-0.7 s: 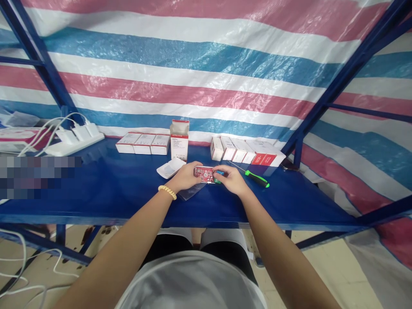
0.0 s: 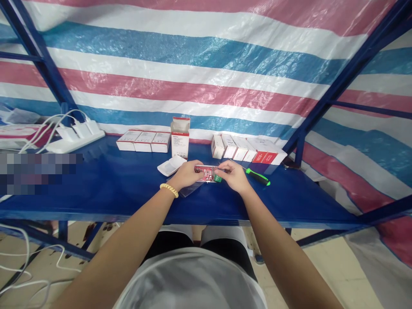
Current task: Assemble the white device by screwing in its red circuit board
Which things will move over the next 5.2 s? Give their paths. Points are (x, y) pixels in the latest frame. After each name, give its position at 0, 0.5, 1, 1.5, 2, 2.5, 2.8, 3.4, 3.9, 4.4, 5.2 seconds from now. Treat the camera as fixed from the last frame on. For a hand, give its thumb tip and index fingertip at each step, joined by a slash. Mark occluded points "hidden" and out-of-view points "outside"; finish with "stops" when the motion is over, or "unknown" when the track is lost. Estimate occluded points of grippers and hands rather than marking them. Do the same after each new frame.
left hand: (203, 173)/(204, 169) (211, 173)/(202, 170) (207, 172)/(202, 169) (207, 173)/(204, 169) (206, 173)/(203, 169) (205, 171)/(203, 168) (208, 172)/(204, 168) (209, 172)/(205, 172) (209, 176)/(204, 173) (209, 176)/(206, 173) (207, 171)/(203, 168)
right hand: (214, 170)/(218, 169) (212, 173)/(215, 170) (213, 181)/(213, 169) (213, 181)/(214, 169) (213, 181)/(214, 169) (213, 178)/(215, 168) (213, 174)/(216, 166) (217, 165)/(219, 164) (215, 172)/(216, 166) (212, 179)/(211, 172) (212, 174)/(212, 170)

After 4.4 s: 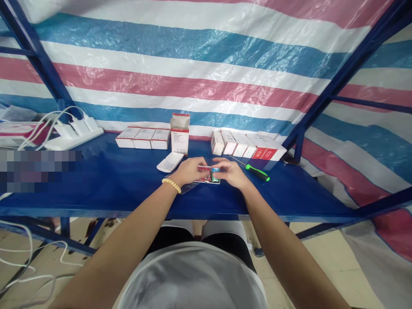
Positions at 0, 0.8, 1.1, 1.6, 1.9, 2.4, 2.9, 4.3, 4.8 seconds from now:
left hand: (209, 172)/(206, 169) (207, 167)/(203, 164) (207, 167)/(203, 165) (207, 169)/(205, 165) (207, 169)/(206, 166) (207, 170)/(206, 166) (211, 172)/(208, 173) (196, 165)/(201, 167) (198, 162)/(201, 167)
right hand: (212, 175)/(211, 169) (212, 171)/(212, 166) (213, 167)/(216, 165) (213, 166)/(213, 160) (214, 169)/(215, 169) (211, 180)/(214, 168) (215, 168)/(215, 167) (226, 161)/(223, 162) (220, 165)/(213, 159)

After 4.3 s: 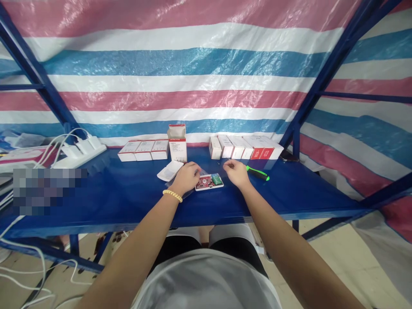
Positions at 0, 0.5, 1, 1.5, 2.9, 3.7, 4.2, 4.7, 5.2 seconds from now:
green and black screwdriver: (252, 171) (252, 171) (252, 171) (252, 171) (252, 171) (240, 158) (226, 170) stops
left hand: (196, 172)/(202, 173) (198, 169)/(202, 173) (197, 168)/(200, 171) (198, 169)/(201, 172) (206, 170)/(206, 173) (198, 167)/(201, 167) (202, 165)/(203, 167) (199, 162)/(201, 164) (200, 164)/(200, 164)
right hand: (225, 165)/(222, 166) (220, 169)/(213, 164) (224, 168)/(220, 168) (224, 169)/(220, 168) (222, 166)/(219, 167) (236, 157)/(235, 155) (219, 169)/(222, 167) stops

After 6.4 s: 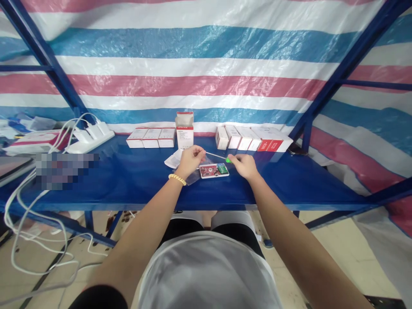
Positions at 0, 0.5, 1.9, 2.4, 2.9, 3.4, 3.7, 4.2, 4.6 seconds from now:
green and black screwdriver: (230, 160) (237, 150) (237, 149) (237, 148) (238, 149) (238, 149) (240, 151) (230, 140) (223, 139)
left hand: (205, 151)/(204, 153) (209, 152)/(206, 156) (209, 150)/(211, 152) (211, 151)/(210, 147) (205, 151)/(203, 148) (207, 154)/(207, 154) (205, 151)/(204, 150) (206, 159)/(210, 163) (213, 162)/(214, 165)
right hand: (227, 155)/(232, 164) (246, 141)/(247, 146) (244, 141)/(242, 144) (244, 143)/(245, 144) (244, 143)/(246, 144) (243, 143)/(246, 145) (246, 142)/(249, 146) (230, 122)/(238, 124) (224, 126)/(229, 125)

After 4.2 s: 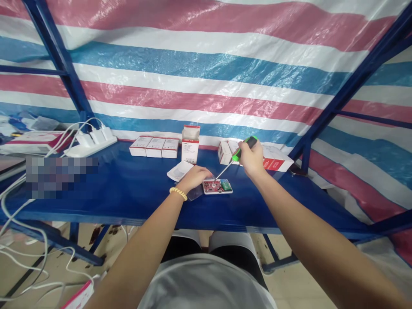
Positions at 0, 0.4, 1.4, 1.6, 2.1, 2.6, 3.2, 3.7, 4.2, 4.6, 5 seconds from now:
green and black screwdriver: (237, 157) (230, 156) (226, 158) (224, 159) (220, 163) (222, 163) (227, 159) (230, 159) (228, 159) (215, 161) (217, 162)
left hand: (210, 174)/(213, 178) (218, 178)/(218, 180) (219, 181)/(217, 183) (218, 182)/(215, 184) (211, 183)/(214, 185) (213, 188)/(212, 188) (216, 187)/(212, 188) (218, 185)/(212, 187) (220, 186)/(212, 189) (214, 186)/(213, 190) (209, 187)/(213, 191)
right hand: (237, 140)/(244, 142) (230, 142)/(235, 143) (224, 146)/(229, 143) (220, 146)/(227, 145) (211, 157)/(217, 150) (220, 151)/(221, 149) (227, 148)/(228, 146) (232, 147)/(231, 145) (229, 148)/(228, 146) (211, 151)/(210, 145) (213, 151)/(211, 145)

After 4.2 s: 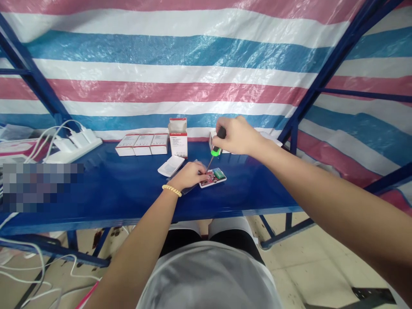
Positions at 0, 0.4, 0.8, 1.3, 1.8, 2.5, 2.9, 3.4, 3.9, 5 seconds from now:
green and black screwdriver: (216, 149) (203, 153) (205, 153) (203, 153) (204, 153) (204, 151) (205, 150) (205, 150) (205, 146) (216, 137)
left hand: (212, 176)/(204, 180) (206, 177)/(206, 181) (201, 179)/(205, 182) (206, 181)/(209, 183) (204, 179)/(210, 180) (205, 177)/(207, 180) (208, 178)/(209, 180) (209, 177)/(207, 181) (210, 173)/(208, 175) (209, 167)/(207, 172)
right hand: (216, 138)/(215, 136) (198, 143)/(196, 137) (200, 143)/(198, 137) (196, 145)/(196, 139) (196, 145)/(196, 140) (196, 143)/(196, 133) (197, 140)/(198, 133) (196, 143)/(198, 136) (197, 137)/(197, 128) (214, 121)/(214, 119)

